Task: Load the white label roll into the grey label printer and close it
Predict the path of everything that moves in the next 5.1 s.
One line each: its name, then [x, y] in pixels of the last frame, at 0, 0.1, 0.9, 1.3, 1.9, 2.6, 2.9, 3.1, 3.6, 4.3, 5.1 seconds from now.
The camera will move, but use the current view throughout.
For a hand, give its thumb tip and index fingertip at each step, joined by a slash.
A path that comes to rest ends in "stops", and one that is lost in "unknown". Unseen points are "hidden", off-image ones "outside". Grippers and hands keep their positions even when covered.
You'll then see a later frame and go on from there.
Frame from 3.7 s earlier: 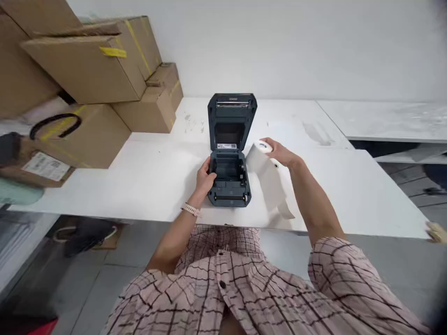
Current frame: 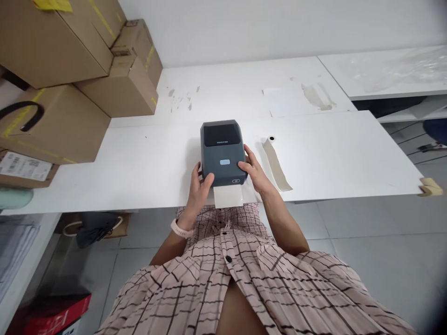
grey label printer: [223, 154] [223, 155] [222, 156] [221, 154] [223, 155] [221, 139] [221, 138] [222, 138] [222, 136] [221, 142] [222, 144]
large white label roll: [221, 148] [221, 148] [221, 148] [221, 148] [221, 148] [221, 148] [221, 148] [221, 148] [221, 149] [251, 133] [248, 137]
left hand: [213, 177]/[203, 164] [211, 187]/[206, 183] [224, 195]/[219, 209] [200, 179]/[199, 173] [204, 178]/[199, 162] [208, 152]/[200, 135] [206, 156]/[204, 149] [207, 156]/[207, 152] stops
right hand: [237, 162]/[243, 144] [238, 162]/[242, 145] [235, 168]/[237, 146] [222, 174]/[219, 162] [254, 165]/[245, 152] [229, 89]/[243, 58] [224, 106]/[240, 62] [223, 132]/[223, 103] [218, 160]/[207, 137] [254, 142]/[248, 125] [271, 142]/[261, 134]

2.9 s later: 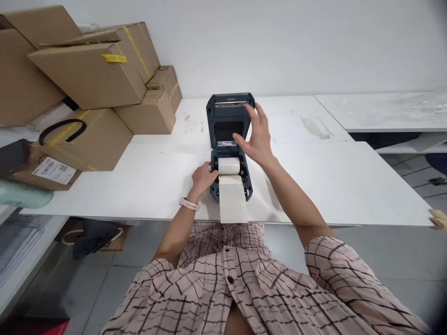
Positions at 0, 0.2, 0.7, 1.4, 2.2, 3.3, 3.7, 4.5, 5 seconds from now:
large white label roll: [229, 166] [229, 166] [228, 166] [257, 154] [254, 157] stops
small white paper roll with black core: [273, 162] [273, 162] [273, 162] [276, 161] [278, 160] [228, 170] stops
left hand: [215, 172]/[213, 165] [215, 171]/[215, 169] [214, 172]/[216, 170] [213, 172]/[215, 171] [214, 172]/[216, 170] [217, 171]/[217, 166] [220, 169]/[217, 165] [217, 181]/[213, 173] [204, 185]/[203, 177]
right hand: [235, 131]/[249, 100] [232, 151]/[233, 128] [226, 176]/[216, 155] [259, 162]/[254, 147] [275, 163]/[266, 155] [234, 213]/[226, 190] [234, 203]/[225, 196] [245, 188]/[236, 166] [254, 125]/[243, 112]

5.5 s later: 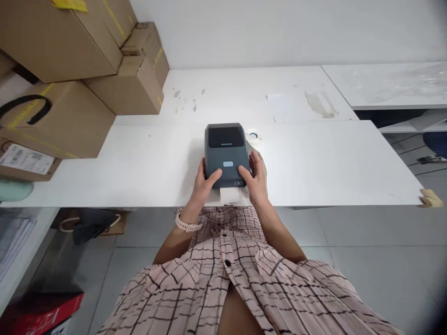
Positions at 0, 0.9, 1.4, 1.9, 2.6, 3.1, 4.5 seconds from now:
grey label printer: [226, 156] [226, 157] [226, 156] [227, 155] [226, 144] [229, 150] [226, 142]
left hand: [221, 168]/[209, 152] [232, 190]/[226, 205] [204, 186]/[209, 193] [207, 176]/[202, 159] [219, 135]/[201, 105] [216, 158]/[214, 138] [216, 156]/[205, 134]
right hand: [240, 166]/[251, 148] [241, 170]/[250, 151] [229, 175]/[234, 151] [242, 181]/[253, 157] [237, 119]/[234, 99] [227, 156]/[224, 156] [222, 128]/[210, 124]

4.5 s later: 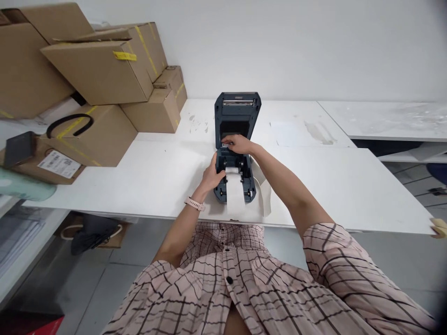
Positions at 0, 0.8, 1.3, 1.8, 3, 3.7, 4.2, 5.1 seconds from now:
large white label roll: [260, 159] [260, 159] [260, 159] [260, 159] [232, 167] stops
small white paper roll with black core: [232, 171] [231, 174] [307, 180] [278, 171] stops
left hand: [225, 172]/[216, 152] [219, 174]/[215, 152] [222, 171]/[218, 152] [221, 171]/[217, 152] [221, 171]/[216, 156] [220, 169]/[217, 155] [220, 169]/[218, 154] [229, 185]/[216, 167]
right hand: [231, 148]/[221, 144] [233, 177]/[221, 173] [306, 189]/[306, 178] [281, 175]/[277, 159] [232, 179]/[227, 165] [225, 175]/[221, 163] [220, 204]/[223, 185] [274, 92]/[260, 88]

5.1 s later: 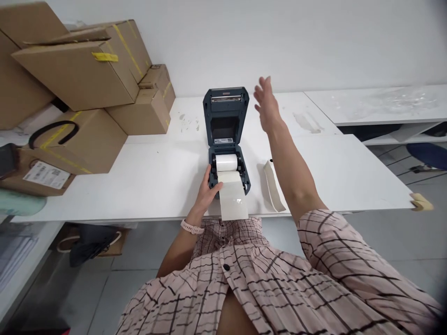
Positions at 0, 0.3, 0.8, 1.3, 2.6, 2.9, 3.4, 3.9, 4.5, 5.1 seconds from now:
grey label printer: [227, 154] [228, 154] [228, 166] [229, 167] [229, 167] [229, 167] [231, 161] [227, 153] [227, 153] [227, 157]
large white label roll: [226, 163] [226, 163] [226, 163] [226, 163] [226, 163] [226, 163] [226, 163] [226, 163] [225, 164] [261, 141]
left hand: [223, 180]/[210, 164] [213, 184]/[202, 171] [221, 179]/[210, 166] [218, 187]/[210, 175] [213, 191]/[207, 180] [213, 190]/[206, 175] [204, 159]/[204, 144] [217, 167]/[211, 153] [211, 168]/[212, 166] [211, 169]/[212, 166]
right hand: [259, 85]/[245, 82] [259, 109]/[236, 112] [241, 175]/[250, 160] [243, 179]/[247, 161] [249, 183]/[249, 167] [248, 183]/[249, 167] [253, 148]/[251, 123] [235, 91]/[237, 81] [224, 170]/[214, 148] [262, 150]/[250, 117]

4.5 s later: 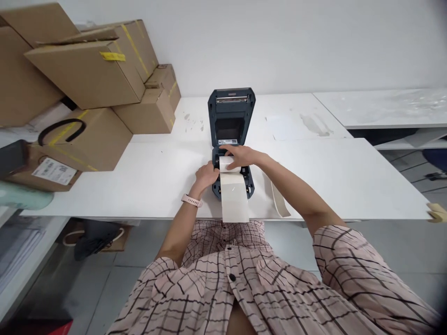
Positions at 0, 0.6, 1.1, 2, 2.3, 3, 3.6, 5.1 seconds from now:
grey label printer: [231, 154] [231, 158] [230, 158] [231, 157] [230, 156] [230, 155] [230, 155] [232, 169]
large white label roll: [229, 165] [267, 144] [259, 146] stops
small white paper roll with black core: [276, 164] [276, 164] [276, 164] [230, 161] [228, 167] [228, 167] [229, 167] hidden
right hand: [228, 171]/[218, 149] [268, 152]/[256, 118] [254, 149]/[258, 127] [232, 165]/[227, 159] [229, 171]/[226, 165] [236, 205]/[229, 189] [235, 197]/[227, 193] [243, 177]/[252, 162]

